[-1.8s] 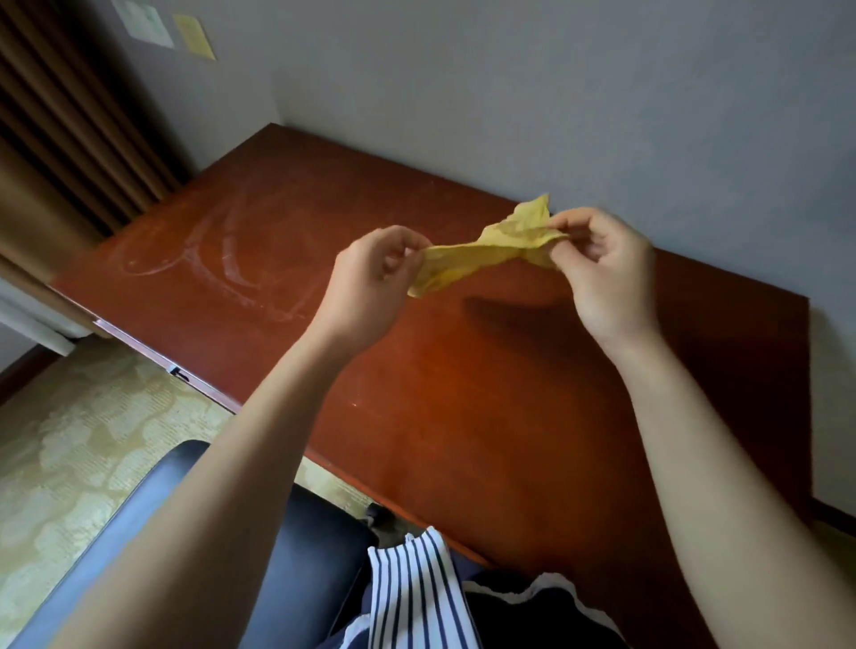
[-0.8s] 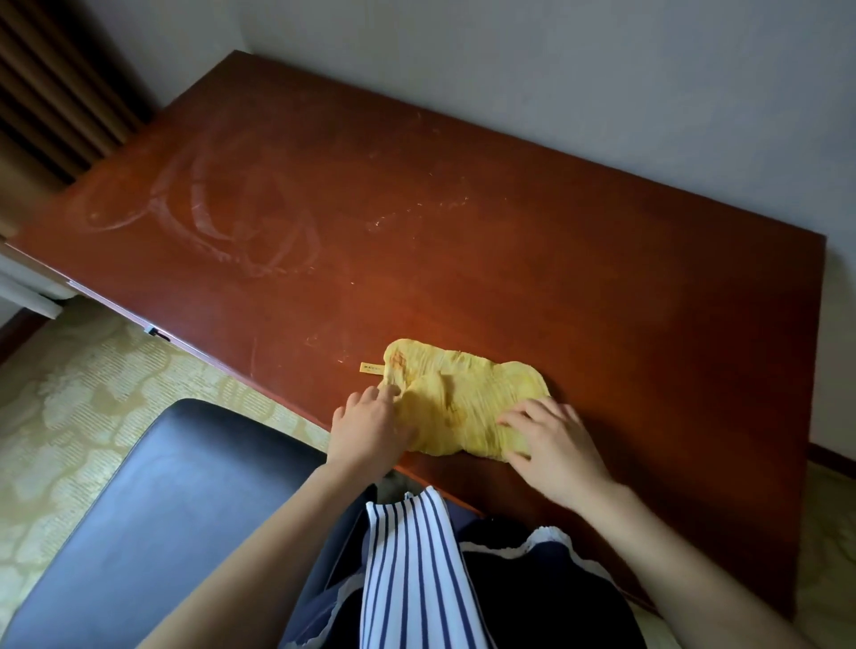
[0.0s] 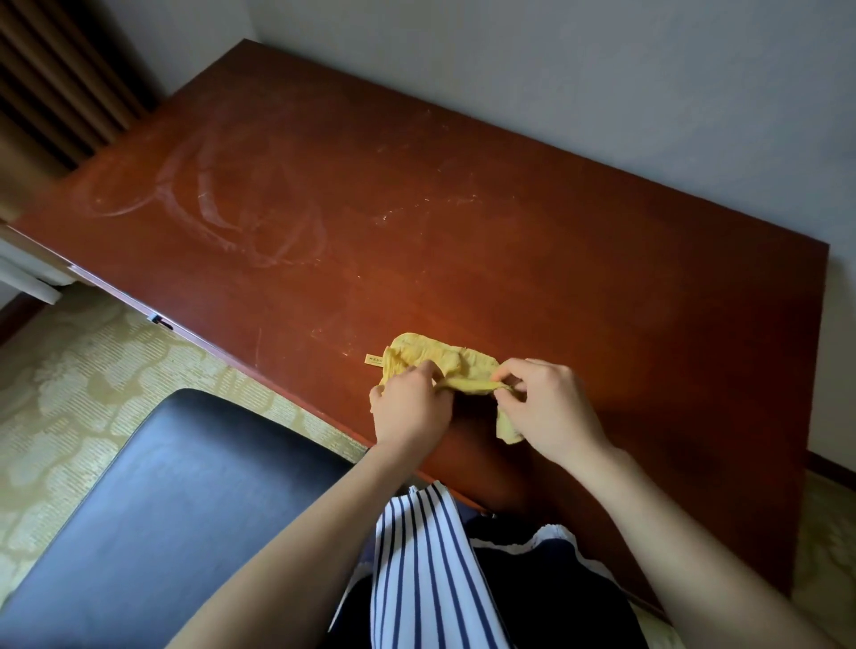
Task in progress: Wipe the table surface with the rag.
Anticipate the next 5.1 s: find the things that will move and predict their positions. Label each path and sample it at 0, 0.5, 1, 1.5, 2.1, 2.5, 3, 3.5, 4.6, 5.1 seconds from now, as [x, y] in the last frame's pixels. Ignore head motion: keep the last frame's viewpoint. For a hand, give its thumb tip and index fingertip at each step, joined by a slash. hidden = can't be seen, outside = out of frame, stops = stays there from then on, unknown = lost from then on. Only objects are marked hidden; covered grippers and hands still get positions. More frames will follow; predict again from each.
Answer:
yellow rag: [455, 369] [537, 318] [484, 358] [477, 257] [458, 279] [431, 372] [580, 328] [593, 192] [584, 236] [534, 150]
left hand: [443, 380]/[437, 372] [532, 294]/[549, 287] [419, 395]/[415, 365] [426, 355]/[419, 318] [399, 309]/[395, 277] [417, 288]/[422, 263] [486, 260]/[480, 237] [486, 243]/[475, 216] stops
right hand: [497, 386]/[489, 378] [522, 331]/[560, 277] [465, 405]/[444, 368] [462, 287]/[443, 267] [430, 304]/[418, 280] [414, 426]/[396, 394] [563, 356]/[548, 320] [568, 203]/[567, 182] [588, 259]/[562, 248] [518, 164]/[504, 148]

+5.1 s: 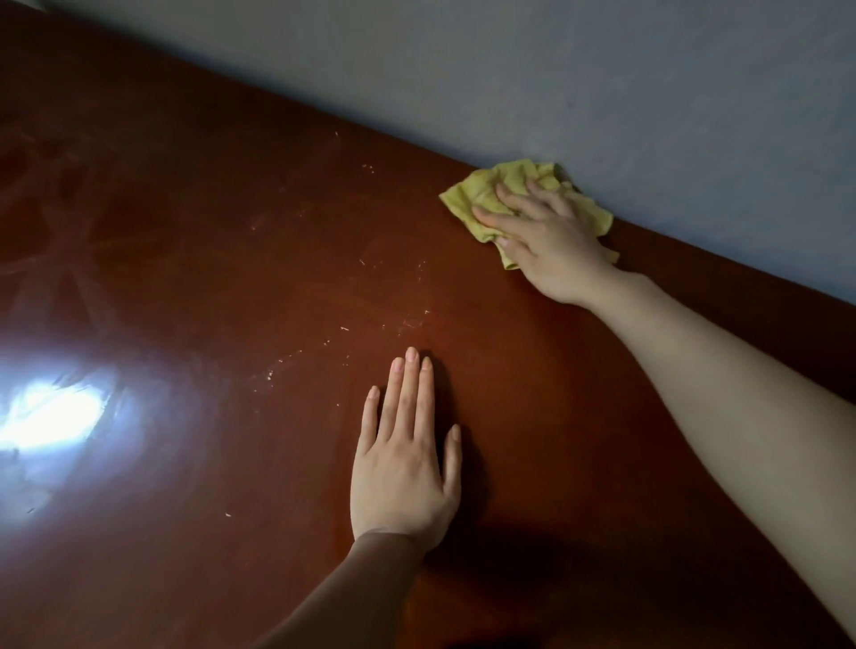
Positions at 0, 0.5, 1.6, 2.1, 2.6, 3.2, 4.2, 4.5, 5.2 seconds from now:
yellow rag: [524, 210] [461, 287] [607, 351] [616, 248] [562, 485] [731, 323] [589, 457] [510, 485] [386, 343]
left hand: [453, 421]/[422, 356] [443, 415]/[415, 353] [454, 423]/[426, 356] [453, 416]/[424, 352] [451, 421]/[420, 355] [457, 423]/[429, 357] [455, 458]/[427, 374] [338, 558]/[305, 482] outside
right hand: [499, 235]/[473, 204] [462, 330]/[419, 311] [589, 395]/[559, 352] [567, 267]/[559, 229] [544, 542]/[512, 499] [689, 344]/[685, 305] [546, 503]/[528, 450] [514, 548]/[457, 517] [358, 373]/[332, 335]

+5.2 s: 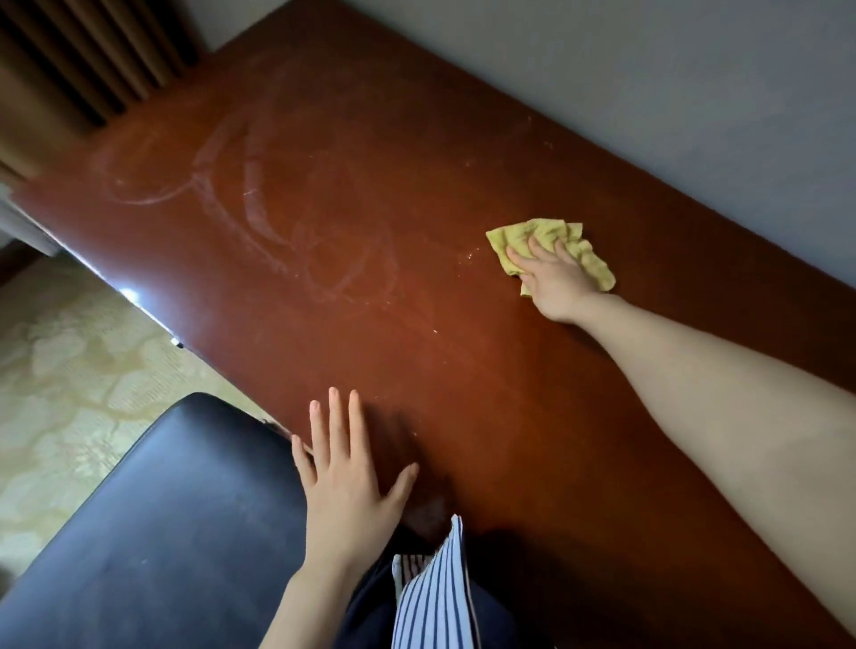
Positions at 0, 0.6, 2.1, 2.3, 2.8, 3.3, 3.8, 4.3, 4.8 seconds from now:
yellow rag: [551, 254] [493, 469] [426, 474] [480, 531] [459, 472] [331, 393] [479, 514] outside [554, 515]
left hand: [414, 459]/[351, 390] [416, 516]/[322, 440] [370, 555]/[304, 492] [381, 515]/[309, 460] [363, 520]/[305, 473] [323, 570]/[267, 538] [383, 522]/[328, 472] [476, 547]/[404, 458] [458, 534]/[411, 456]
right hand: [527, 271]/[508, 245] [478, 508]/[447, 464] [432, 512]/[377, 499] [506, 585]/[450, 586] [479, 510]/[426, 505] [318, 432]/[282, 408] [479, 581]/[435, 552] outside [530, 556]/[498, 520]

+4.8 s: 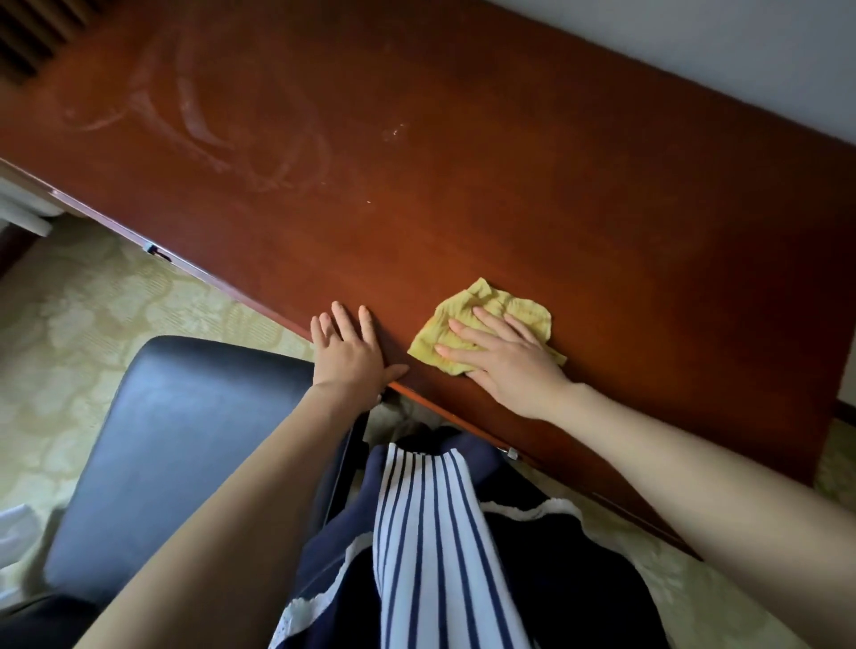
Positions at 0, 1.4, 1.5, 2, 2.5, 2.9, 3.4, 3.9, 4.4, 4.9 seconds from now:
yellow rag: [481, 328] [573, 289] [533, 286] [388, 313] [357, 199] [337, 167] [355, 254] [453, 222] [428, 107] [384, 190]
left hand: [404, 356]/[357, 301] [396, 366]/[360, 303] [385, 365]/[354, 301] [325, 309]/[275, 241] [329, 295]/[247, 233] [327, 296]/[246, 232] [319, 301]/[245, 231] [323, 273]/[247, 232] [299, 230]/[246, 219] [320, 197]/[280, 178]
right hand: [465, 364]/[436, 339] [531, 290]/[536, 262] [491, 294]/[494, 262] [378, 347]/[351, 333] [361, 228]/[329, 220] [319, 192]/[299, 172] [354, 285]/[315, 264] [465, 249]/[423, 235] [396, 124]/[386, 101] [367, 222]/[345, 204]

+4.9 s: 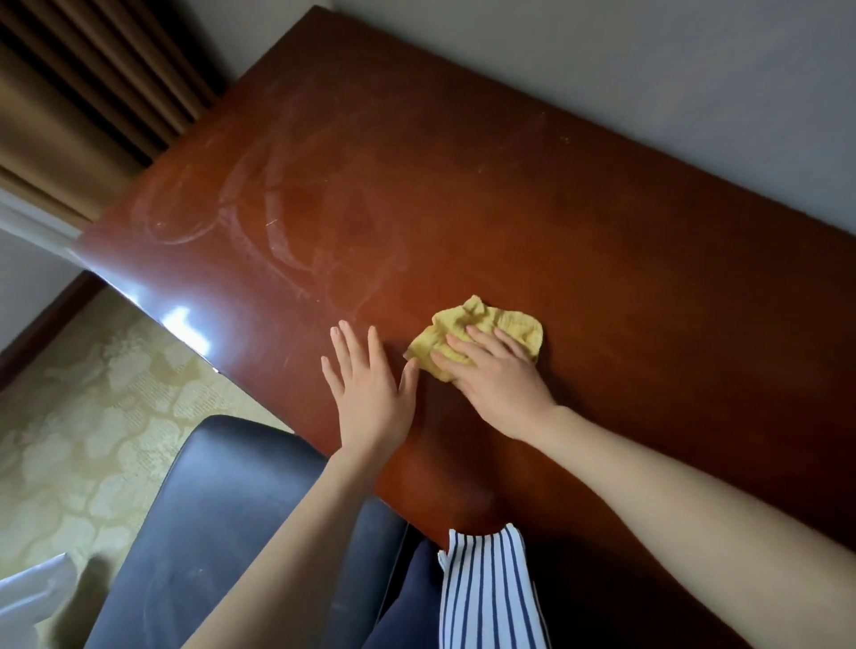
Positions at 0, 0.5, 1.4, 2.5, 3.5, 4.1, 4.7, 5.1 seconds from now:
yellow rag: [475, 339] [585, 340] [586, 135] [672, 175] [537, 194] [718, 217] [590, 181] [649, 268]
left hand: [409, 353]/[366, 322] [486, 321]/[461, 272] [508, 237]/[490, 196] [509, 235]/[490, 192] [507, 241]/[490, 198] [513, 242]/[500, 210] stops
right hand: [454, 374]/[431, 348] [576, 387]/[548, 355] [561, 146]/[552, 124] [653, 195]/[642, 168] [521, 222]/[499, 206] [694, 231]/[691, 200] [565, 198]/[558, 167] [622, 288]/[621, 251]

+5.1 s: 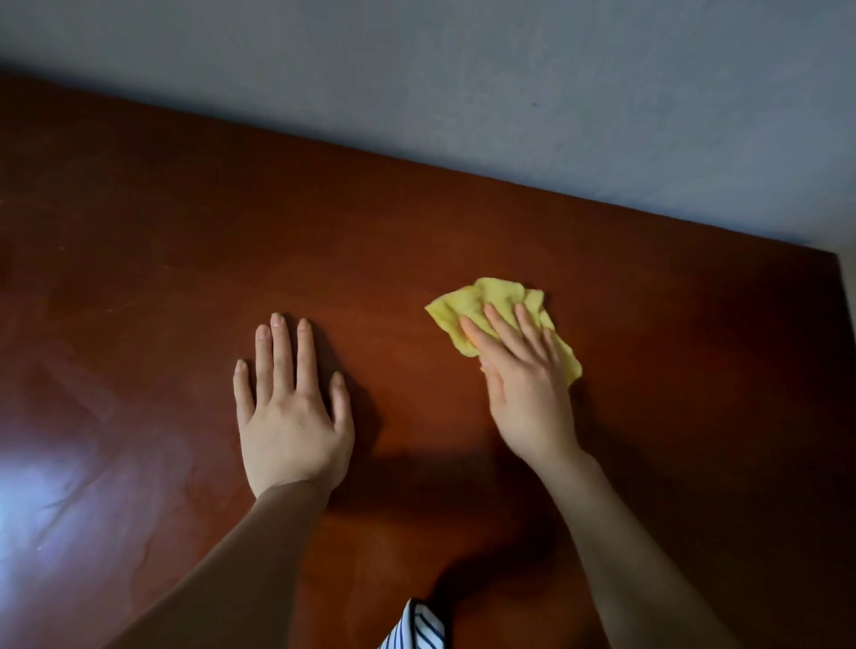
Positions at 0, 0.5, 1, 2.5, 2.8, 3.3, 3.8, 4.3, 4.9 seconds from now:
yellow rag: [504, 329] [604, 229] [430, 254] [437, 229] [394, 327] [409, 315] [357, 211] [320, 397] outside
left hand: [334, 370]/[297, 321] [338, 372]/[302, 322] [333, 371]/[297, 320] [335, 371]/[301, 321] [339, 368]/[304, 317] [331, 366]/[303, 313] [346, 368]/[297, 312] [284, 503]/[220, 447] outside
right hand: [485, 360]/[467, 318] [574, 226]/[574, 192] [391, 279]/[379, 231] [386, 226]/[379, 189] [350, 348]/[328, 316] [392, 342]/[352, 327] [319, 221]/[287, 193] [283, 434]/[236, 411] outside

